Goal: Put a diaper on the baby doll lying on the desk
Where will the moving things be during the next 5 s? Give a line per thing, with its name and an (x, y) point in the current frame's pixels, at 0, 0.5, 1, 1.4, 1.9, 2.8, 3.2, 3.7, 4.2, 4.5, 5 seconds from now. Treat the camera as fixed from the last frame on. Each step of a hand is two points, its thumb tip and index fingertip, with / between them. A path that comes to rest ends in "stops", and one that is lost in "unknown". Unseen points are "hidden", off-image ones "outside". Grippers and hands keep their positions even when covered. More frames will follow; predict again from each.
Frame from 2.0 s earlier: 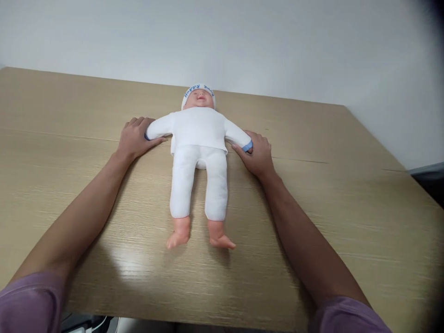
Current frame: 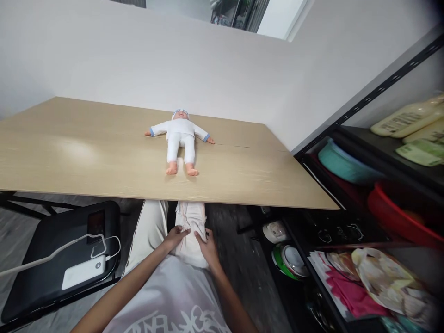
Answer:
baby doll in white clothes: (181, 134) (181, 134) (181, 134) (181, 134) (181, 134) (183, 131) (183, 124) (183, 124) (183, 124) (183, 127) (181, 131)
white disposable diaper: (191, 231) (193, 236) (182, 223) (183, 216) (178, 201) (178, 201) (180, 198) (181, 178) (182, 163) (181, 157) (181, 152)
left hand: (199, 230)/(189, 231) (191, 232)/(187, 214) (180, 214)/(178, 215) (180, 214)/(179, 216) (168, 165)/(181, 155) (194, 152)/(201, 151) (197, 132)/(199, 123) (194, 128)/(196, 121) (194, 127)/(195, 120) (194, 133)/(196, 126) (175, 152)/(180, 146)
right hand: (195, 230)/(200, 230) (204, 238)/(204, 223) (194, 218)/(205, 207) (171, 195)/(174, 179) (171, 193)/(175, 178) (170, 191)/(174, 176) (170, 177)/(172, 164) unknown

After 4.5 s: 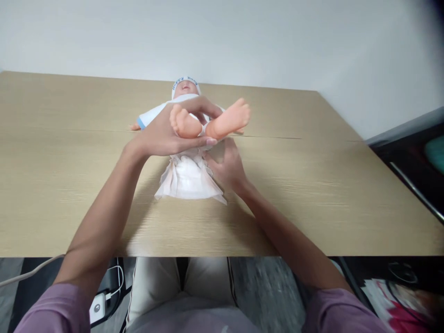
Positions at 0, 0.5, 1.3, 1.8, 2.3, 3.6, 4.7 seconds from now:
baby doll in white clothes: (190, 118) (188, 126) (183, 147) stops
white disposable diaper: (190, 172) (189, 175) (190, 172) (188, 131) (188, 155) (185, 162) (182, 162)
left hand: (219, 145)/(220, 123) (179, 177)/(187, 161) (179, 197)/(179, 178) (181, 113)/(177, 118) (172, 127)/(166, 140) (209, 158)/(208, 135) (156, 148)/(152, 147)

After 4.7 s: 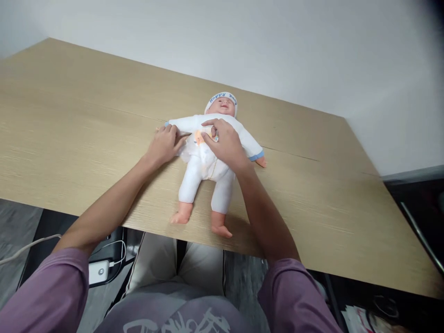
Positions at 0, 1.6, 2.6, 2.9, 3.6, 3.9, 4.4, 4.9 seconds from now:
baby doll in white clothes: (212, 148) (212, 148) (212, 148) (212, 148) (212, 148) (212, 148) (212, 148) (213, 138)
white disposable diaper: (205, 157) (209, 155) (211, 146) (211, 146) (210, 151) (212, 151) (211, 151) (209, 148)
right hand: (203, 133)/(202, 127) (219, 129)/(214, 117) (213, 169)/(211, 169) (210, 169)/(214, 167) (214, 165)/(217, 170) (221, 162)/(223, 170) (225, 170)/(224, 166) (237, 137)/(246, 129)

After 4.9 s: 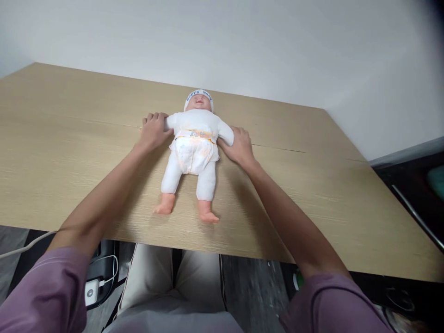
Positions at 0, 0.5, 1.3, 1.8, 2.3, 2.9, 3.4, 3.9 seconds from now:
baby doll in white clothes: (195, 141) (229, 272) (191, 328) (192, 325) (192, 325) (192, 301) (193, 328) outside
white disposable diaper: (194, 152) (194, 152) (194, 152) (211, 321) outside outside (230, 325) (217, 277)
left hand: (173, 131)/(167, 120) (169, 256)/(157, 234) outside/(146, 304) outside/(206, 325) outside (233, 329)/(230, 306) outside outside
right hand: (220, 138)/(228, 130) (251, 200)/(244, 183) (211, 300)/(207, 285) (223, 271)/(219, 262) outside outside unknown

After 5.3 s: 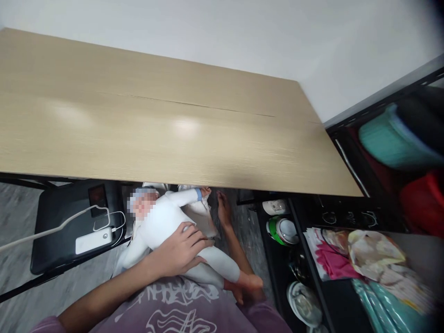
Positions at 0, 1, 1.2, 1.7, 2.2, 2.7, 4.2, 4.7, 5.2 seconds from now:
baby doll in white clothes: (177, 239) (175, 247) (173, 249) (192, 223) (186, 183) (184, 135) (187, 100) (185, 95) (185, 95)
left hand: (206, 259)/(211, 244) (147, 250)/(139, 240) (146, 252)/(138, 238) (152, 212)/(146, 200) (156, 160)/(146, 154) (161, 120)/(151, 112) (154, 97)/(145, 89) (161, 148)/(160, 136) (196, 215)/(191, 209)
right hand: (217, 192)/(216, 191) (172, 205)/(172, 203) (177, 210)/(174, 203) (217, 191)/(216, 181) (218, 165)/(222, 160) (209, 125)/(215, 122) (215, 104)/(222, 95) (219, 159)/(224, 144) (200, 210)/(204, 207)

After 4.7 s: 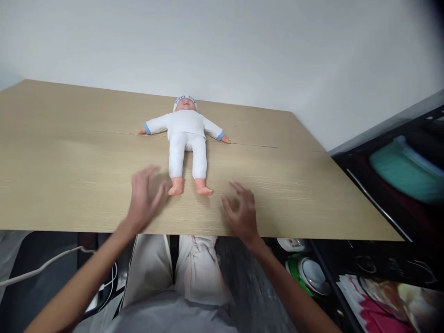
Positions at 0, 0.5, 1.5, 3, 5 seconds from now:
white disposable diaper: (200, 268) (200, 265) (187, 256) (182, 229) (185, 169)
left hand: (161, 191)/(160, 177) (202, 275)/(195, 259) (182, 274)/(181, 259) (187, 185)/(201, 187) (176, 175)/(180, 163)
right hand: (226, 200)/(230, 184) (207, 263)/(211, 256) (196, 272)/(202, 254) (172, 224)/(178, 200) (205, 165)/(199, 160)

